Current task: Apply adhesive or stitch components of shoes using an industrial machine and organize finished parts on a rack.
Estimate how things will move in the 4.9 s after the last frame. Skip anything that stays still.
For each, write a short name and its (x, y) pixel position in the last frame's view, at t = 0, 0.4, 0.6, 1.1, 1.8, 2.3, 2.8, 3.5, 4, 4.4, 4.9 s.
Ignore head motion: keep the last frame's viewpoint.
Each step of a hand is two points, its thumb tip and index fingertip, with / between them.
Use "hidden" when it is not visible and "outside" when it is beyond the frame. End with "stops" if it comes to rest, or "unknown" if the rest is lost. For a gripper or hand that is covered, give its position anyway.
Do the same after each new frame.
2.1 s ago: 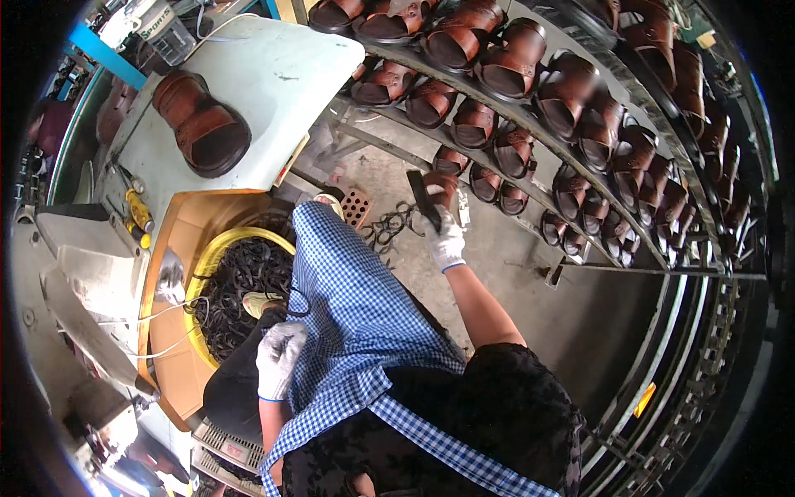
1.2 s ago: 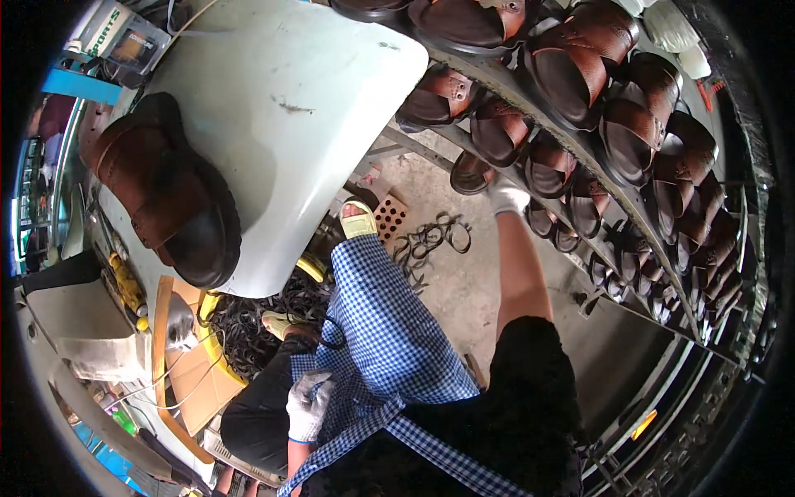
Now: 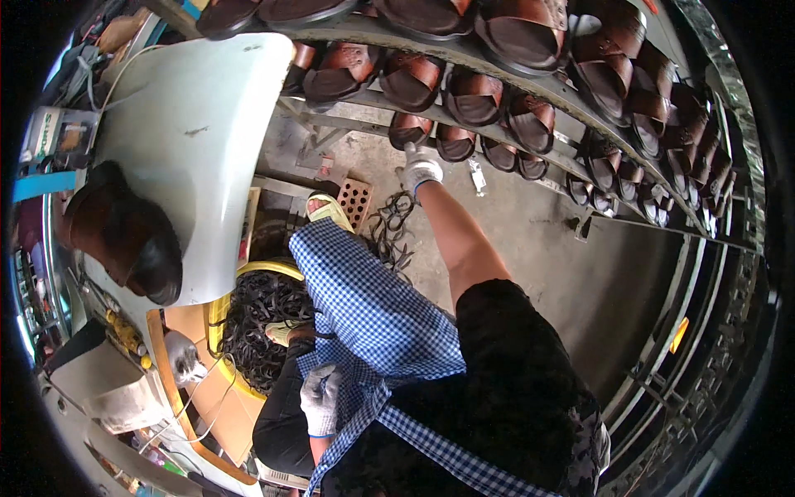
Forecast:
brown leather sandal: hidden hidden hidden hidden outside outside outside (264, 454) (272, 460) (270, 476) (249, 450)
left hand: (334, 378)/(334, 372) (331, 375)/(329, 367) (332, 374)/(330, 369) (327, 380)/(325, 375) (277, 457)/(269, 458) outside outside (266, 453)/(262, 421) (276, 460)/(262, 428) (272, 462)/(259, 429) (283, 492)/(231, 435)
right hand: (398, 169)/(411, 145) (393, 189)/(403, 171) (400, 202)/(408, 191) (371, 213)/(378, 202) (214, 287)/(171, 254) (248, 293)/(224, 255) (314, 489)/(266, 487) (316, 391)/(285, 350) (328, 403)/(296, 347) (348, 436)/(285, 391) (303, 367)/(262, 309)

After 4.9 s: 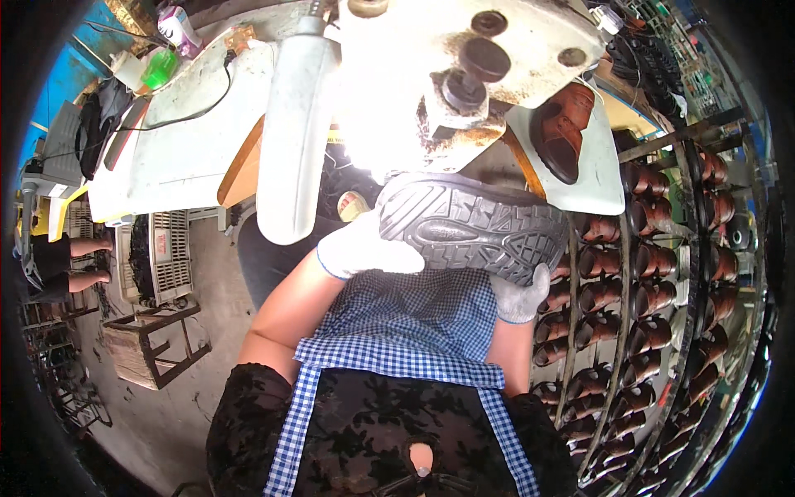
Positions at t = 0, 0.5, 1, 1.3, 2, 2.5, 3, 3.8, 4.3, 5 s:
brown leather sandal: (472, 227) (441, 239) (354, 225) (354, 227) (393, 243) (424, 213) (419, 220) (347, 217) (394, 209) (455, 237)
left hand: (420, 269)/(437, 197) (360, 263)/(377, 185) (260, 254)/(285, 202) (239, 237)/(271, 203) (357, 215)/(360, 190) (390, 225)/(375, 173) (322, 209)/(306, 182) (225, 194)/(244, 172) (384, 232)/(371, 176) (359, 220)/(405, 198)
right hand: (543, 266)/(531, 227) (525, 279)/(519, 230) (407, 262)/(423, 196) (383, 253)/(378, 199) (410, 245)/(435, 217) (427, 214)/(413, 181) (548, 198)/(521, 176) (343, 247)/(351, 215) (404, 249)/(416, 209) (557, 268)/(545, 233)

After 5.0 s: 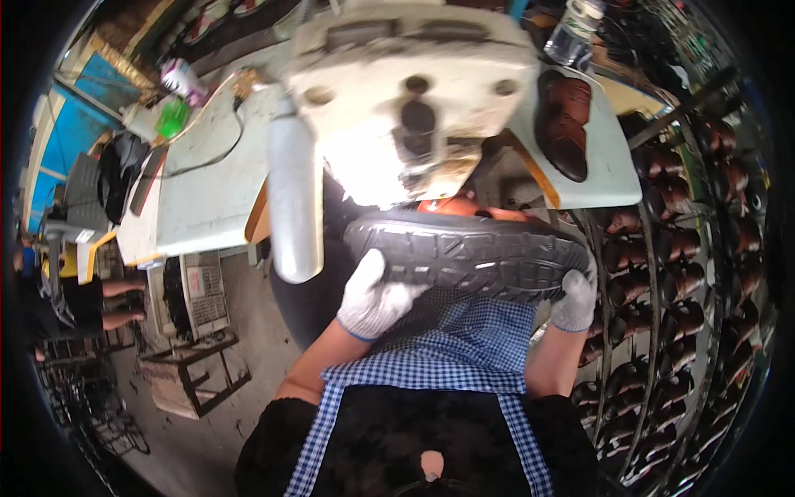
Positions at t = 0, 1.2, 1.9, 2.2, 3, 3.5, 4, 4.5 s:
brown leather sandal: (564, 124) (561, 119) (506, 283) (472, 283) (451, 264) (532, 320) (553, 255) (561, 250)
brown leather sandal: (466, 252) (516, 109) stops
left hand: (370, 248)/(414, 221) (394, 286)/(399, 277) (412, 256)/(428, 236) (384, 263)/(401, 247) (380, 281)/(388, 258) (471, 264)/(475, 234) (496, 310)/(493, 309) (493, 317)/(483, 332)
right hand: (569, 270)/(555, 235) (568, 148)/(588, 132) (512, 300)/(528, 271) (491, 292)/(495, 265) (506, 253)/(481, 246) (512, 336)/(492, 330) (535, 264)/(540, 263) (550, 254)/(561, 260)

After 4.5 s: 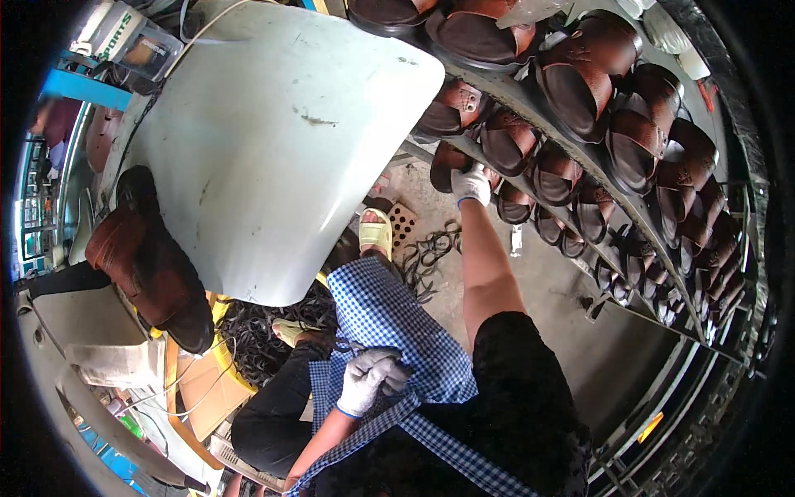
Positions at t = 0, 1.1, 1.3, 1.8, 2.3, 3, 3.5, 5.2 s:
brown leather sandal: (487, 178) (436, 153) stops
brown leather sandal: (451, 166) (409, 148) (401, 145) (401, 145) (401, 145) hidden hidden hidden
brown leather sandal: (515, 203) (515, 203) (515, 203) (521, 199) (436, 346) (237, 491) (220, 453) (222, 455)
left hand: (386, 360)/(396, 370) (392, 369)/(399, 365) (388, 366)/(396, 361) (369, 363)/(377, 352) (319, 359)/(337, 336) (255, 453)/(251, 399) (269, 441)/(236, 377) (254, 446)/(235, 408)
right hand: (454, 165)/(476, 155) (408, 145)/(424, 146) (421, 182)/(438, 170) (513, 186)/(517, 173) (489, 304)/(479, 280) (353, 409)/(322, 334) (330, 359)/(297, 281) (274, 428)/(241, 405)

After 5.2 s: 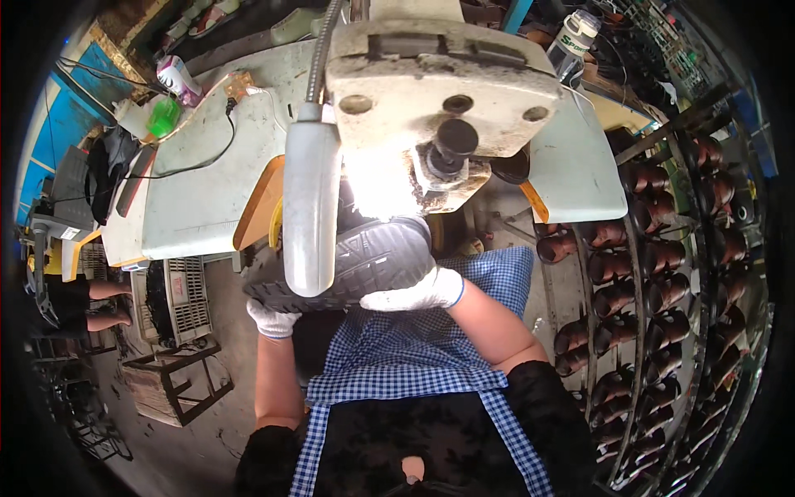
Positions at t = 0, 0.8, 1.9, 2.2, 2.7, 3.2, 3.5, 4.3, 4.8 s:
brown leather sandal: (342, 263) (396, 261) (435, 256) (426, 258) (364, 257) (402, 247) (413, 262) (455, 302) (568, 139)
left hand: (247, 304)/(266, 253) (369, 251)/(368, 225) (347, 244)/(357, 219) (315, 255)/(320, 235) (250, 250)/(270, 230) (374, 269)/(366, 213) (405, 262)/(391, 218) (401, 274)/(433, 244) (402, 310)/(402, 301)
right hand: (368, 303)/(353, 252) (420, 277)/(418, 221) (490, 190)/(465, 189) (499, 250)/(473, 217) (369, 285)/(371, 235) (408, 275)/(397, 225) (449, 254)/(467, 196) (499, 347)/(479, 335) (529, 167)/(540, 178)

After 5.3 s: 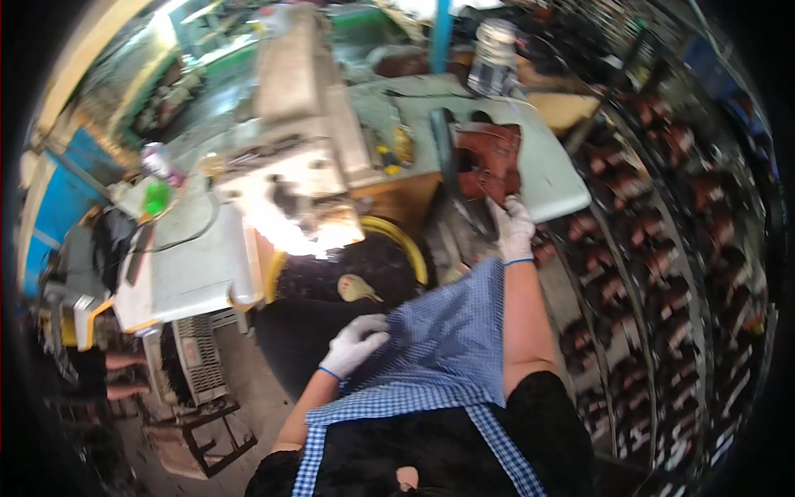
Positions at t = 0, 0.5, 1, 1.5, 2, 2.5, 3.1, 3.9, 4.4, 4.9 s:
brown leather sandal: (462, 168) (592, 251) (654, 279) (638, 274) (563, 304) (571, 285) (566, 262) (567, 266) (567, 266) hidden
brown leather sandal: (499, 162) (585, 279) (601, 309) (594, 321) (540, 329) (559, 322) (552, 308) (554, 307) (554, 306) hidden
brown leather sandal: (572, 331) (572, 331) (572, 331) (572, 331) (572, 331) (572, 331) (572, 331) (563, 358) (522, 370) (516, 165)
brown leather sandal: (580, 354) (580, 354) (580, 354) (580, 354) (580, 354) (580, 354) (580, 354) (555, 356) (539, 357) (562, 207)
left hand: (383, 337)/(383, 329) (393, 340)/(394, 332) (401, 342)/(402, 335) (405, 343)/(406, 336) (408, 341)/(409, 335) (401, 342)/(402, 338) (395, 339)/(396, 334) (395, 347)/(392, 343) (409, 343)/(406, 340) (390, 341)/(391, 333)
right hand: (489, 201)/(494, 210) (539, 283)/(563, 260) (567, 312)/(597, 292) (560, 325)/(581, 307) (521, 348)/(528, 344) (537, 326)/(541, 330) (537, 305)/(543, 311) (552, 369)/(558, 368) (520, 367)/(526, 366) (521, 223)/(534, 212)

